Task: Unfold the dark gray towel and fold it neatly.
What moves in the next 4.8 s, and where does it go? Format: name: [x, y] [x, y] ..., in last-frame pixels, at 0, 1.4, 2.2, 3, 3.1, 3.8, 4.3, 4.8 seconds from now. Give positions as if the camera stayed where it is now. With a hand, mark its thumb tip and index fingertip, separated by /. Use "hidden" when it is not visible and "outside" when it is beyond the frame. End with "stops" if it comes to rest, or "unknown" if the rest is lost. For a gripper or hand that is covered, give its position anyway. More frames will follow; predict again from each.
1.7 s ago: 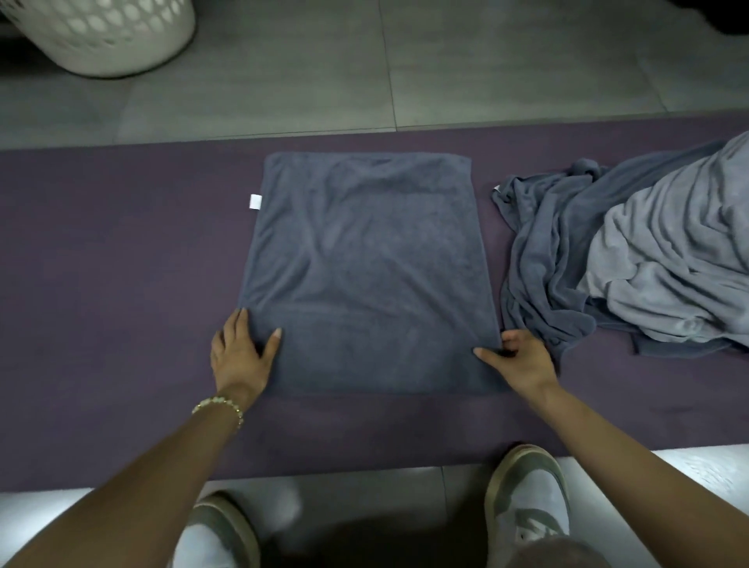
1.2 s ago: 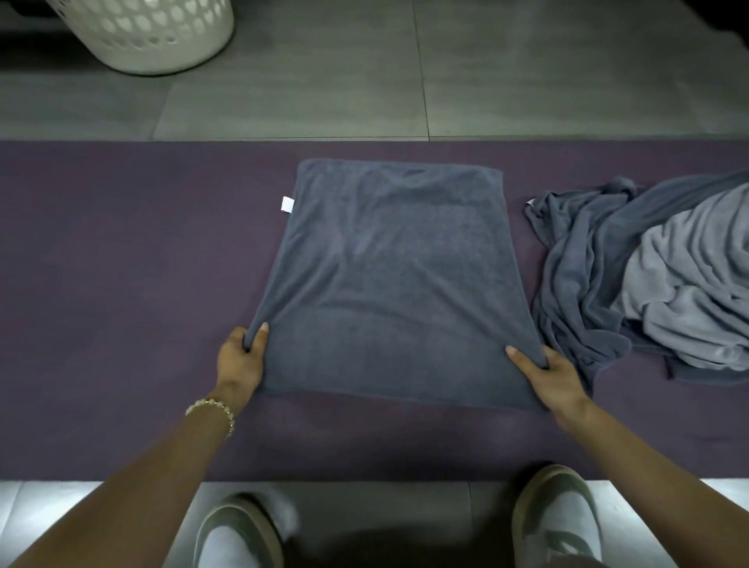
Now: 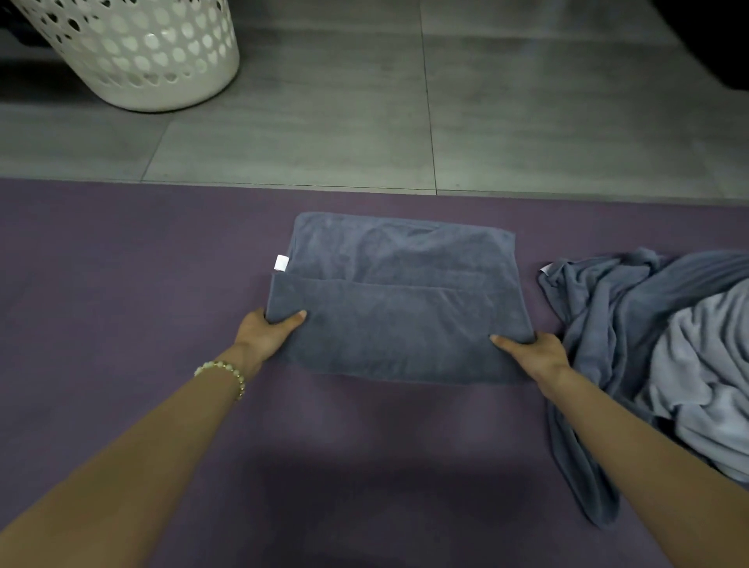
dark gray towel with white logo: [401, 301] [389, 372] [386, 369] [391, 336] [390, 331] [387, 331] [387, 342] [380, 341]
left hand: [304, 309]/[286, 313] [362, 267]/[354, 271] [307, 376]/[297, 364] [272, 254]/[271, 268] [276, 254]/[277, 264] [248, 330]/[243, 353] [263, 319]/[257, 344] [273, 341]/[251, 342]
right hand: [491, 336]/[512, 338] [482, 289]/[495, 290] [465, 379]/[476, 367] [511, 288]/[515, 300] [510, 285]/[521, 300] [510, 349]/[506, 368] [505, 321]/[512, 346] [453, 343]/[465, 308]

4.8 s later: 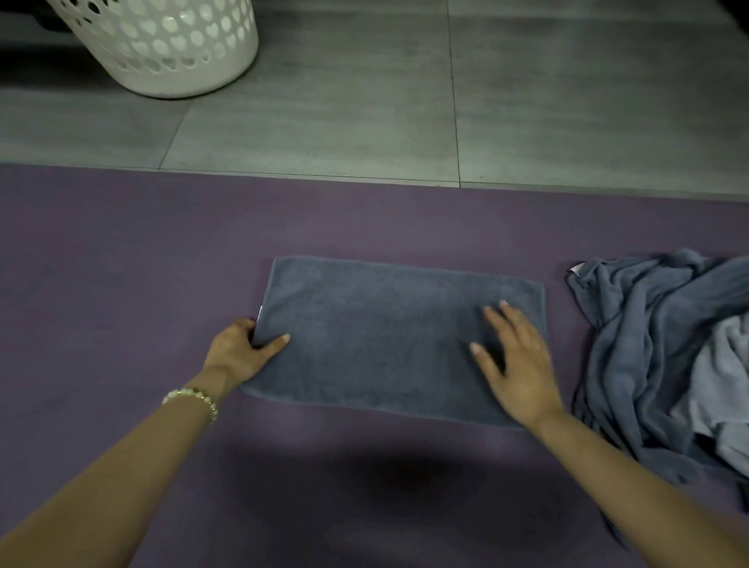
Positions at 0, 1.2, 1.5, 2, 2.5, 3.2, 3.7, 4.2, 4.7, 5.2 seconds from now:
dark gray towel with white logo: [398, 340] [469, 346] [473, 351] [469, 357] [475, 333] [420, 276] [413, 326] [412, 342] [327, 272] [237, 233]
left hand: [288, 335]/[265, 336] [454, 373]/[454, 327] [471, 329]/[467, 283] [486, 292]/[460, 271] [507, 281]/[500, 272] [380, 253]/[372, 230] [362, 329]/[340, 333] [362, 344]/[357, 342] [262, 262]/[261, 242] [157, 233]/[135, 219]
right hand: [475, 345]/[489, 308] [522, 331]/[527, 343] [535, 336]/[543, 361] [540, 337]/[554, 367] [557, 329]/[560, 346] [499, 290]/[498, 283] [469, 339]/[474, 349] [464, 337]/[463, 349] [367, 253]/[369, 235] [274, 220]/[289, 216]

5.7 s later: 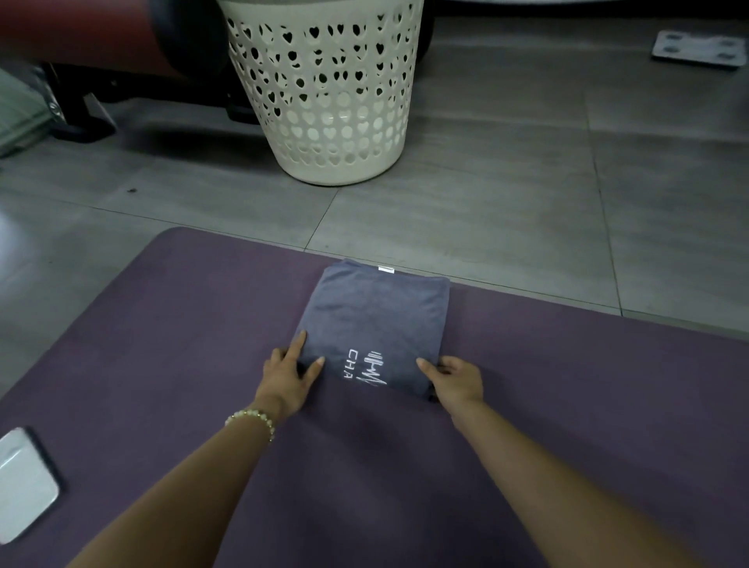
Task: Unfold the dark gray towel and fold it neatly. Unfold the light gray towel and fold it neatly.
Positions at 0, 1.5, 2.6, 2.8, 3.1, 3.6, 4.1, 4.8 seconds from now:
left hand: [319, 358]/[300, 331] outside outside unknown
right hand: [416, 362]/[424, 364] outside outside unknown

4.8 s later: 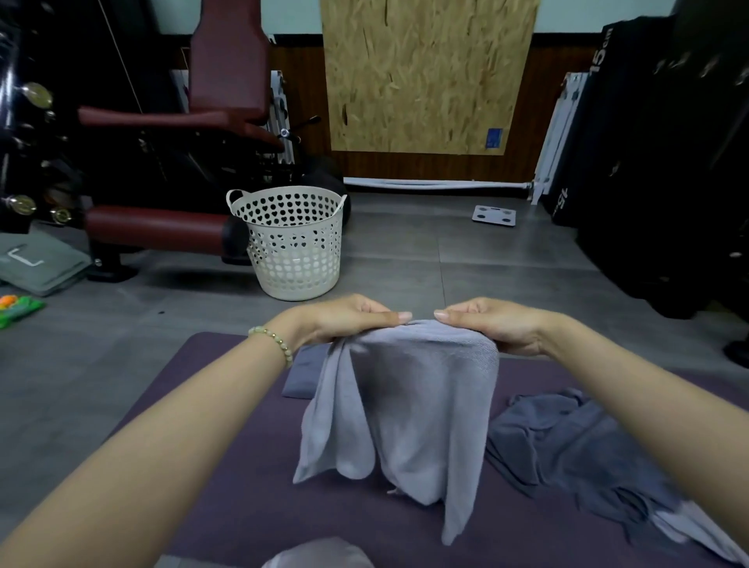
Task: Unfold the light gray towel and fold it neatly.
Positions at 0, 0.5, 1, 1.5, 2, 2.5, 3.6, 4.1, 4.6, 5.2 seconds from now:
light gray towel: [404, 404] [427, 406] [377, 329] [362, 404] [367, 454] [378, 446] [411, 440] [433, 452] [473, 459] [536, 447]
left hand: [412, 322]/[402, 345] [378, 361]/[387, 373] [320, 256]/[314, 279] [323, 380]/[307, 401] [360, 415]/[358, 417] [396, 396]/[388, 410] [510, 424]/[501, 434] [519, 443]/[511, 447] [536, 422]/[523, 434] [569, 370]/[564, 372]
right hand: [436, 317]/[431, 339] [461, 279]/[459, 300] [428, 228]/[431, 253] [382, 388]/[387, 403] [406, 411]/[403, 412] [411, 397]/[416, 426] [548, 419]/[539, 429] [557, 448]/[559, 451] [538, 452]/[544, 480] [613, 432]/[602, 445]

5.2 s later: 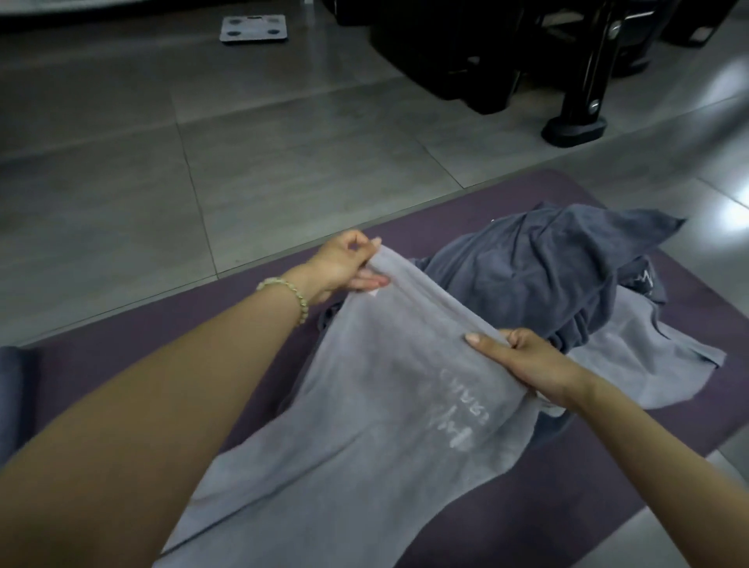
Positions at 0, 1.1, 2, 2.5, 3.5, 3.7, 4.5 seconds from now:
light gray towel: [345, 445] [320, 457] [294, 513] [225, 539] outside outside [97, 517]
left hand: [379, 242]/[371, 251] [436, 427]/[437, 385] [170, 474]/[164, 436] outside outside outside outside
right hand: [466, 333]/[456, 353] [592, 400]/[606, 430] [293, 427]/[303, 380] [122, 506]/[139, 447] [15, 561]/[35, 565] outside outside

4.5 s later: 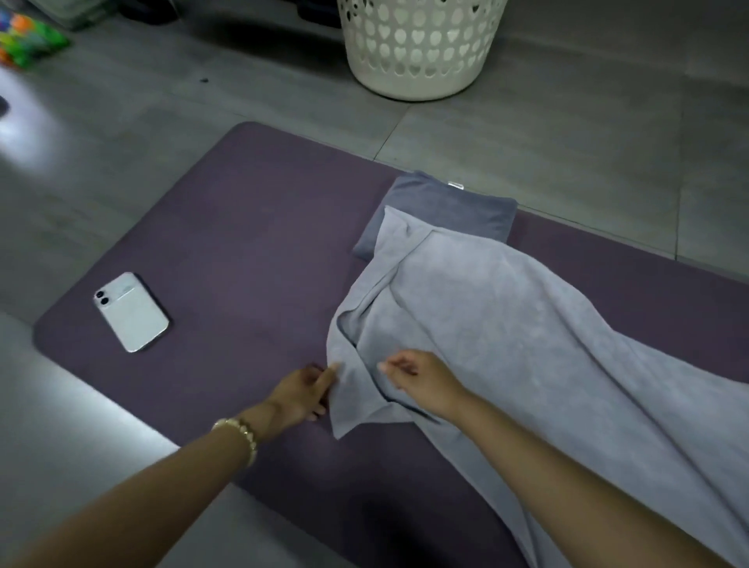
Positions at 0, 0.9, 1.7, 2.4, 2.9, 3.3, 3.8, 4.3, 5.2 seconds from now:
light gray towel: [550, 386] [487, 415] [434, 401] [497, 431] [700, 548] outside outside outside outside
left hand: [337, 362]/[333, 389] [259, 388]/[251, 388] [287, 378]/[288, 380] [298, 414]/[276, 396] [576, 416]/[550, 366] outside outside outside [712, 378]/[720, 391]
right hand: [377, 366]/[385, 377] [315, 381]/[324, 371] [379, 261]/[375, 261] [389, 351]/[402, 325] [672, 463]/[668, 440] outside outside outside outside

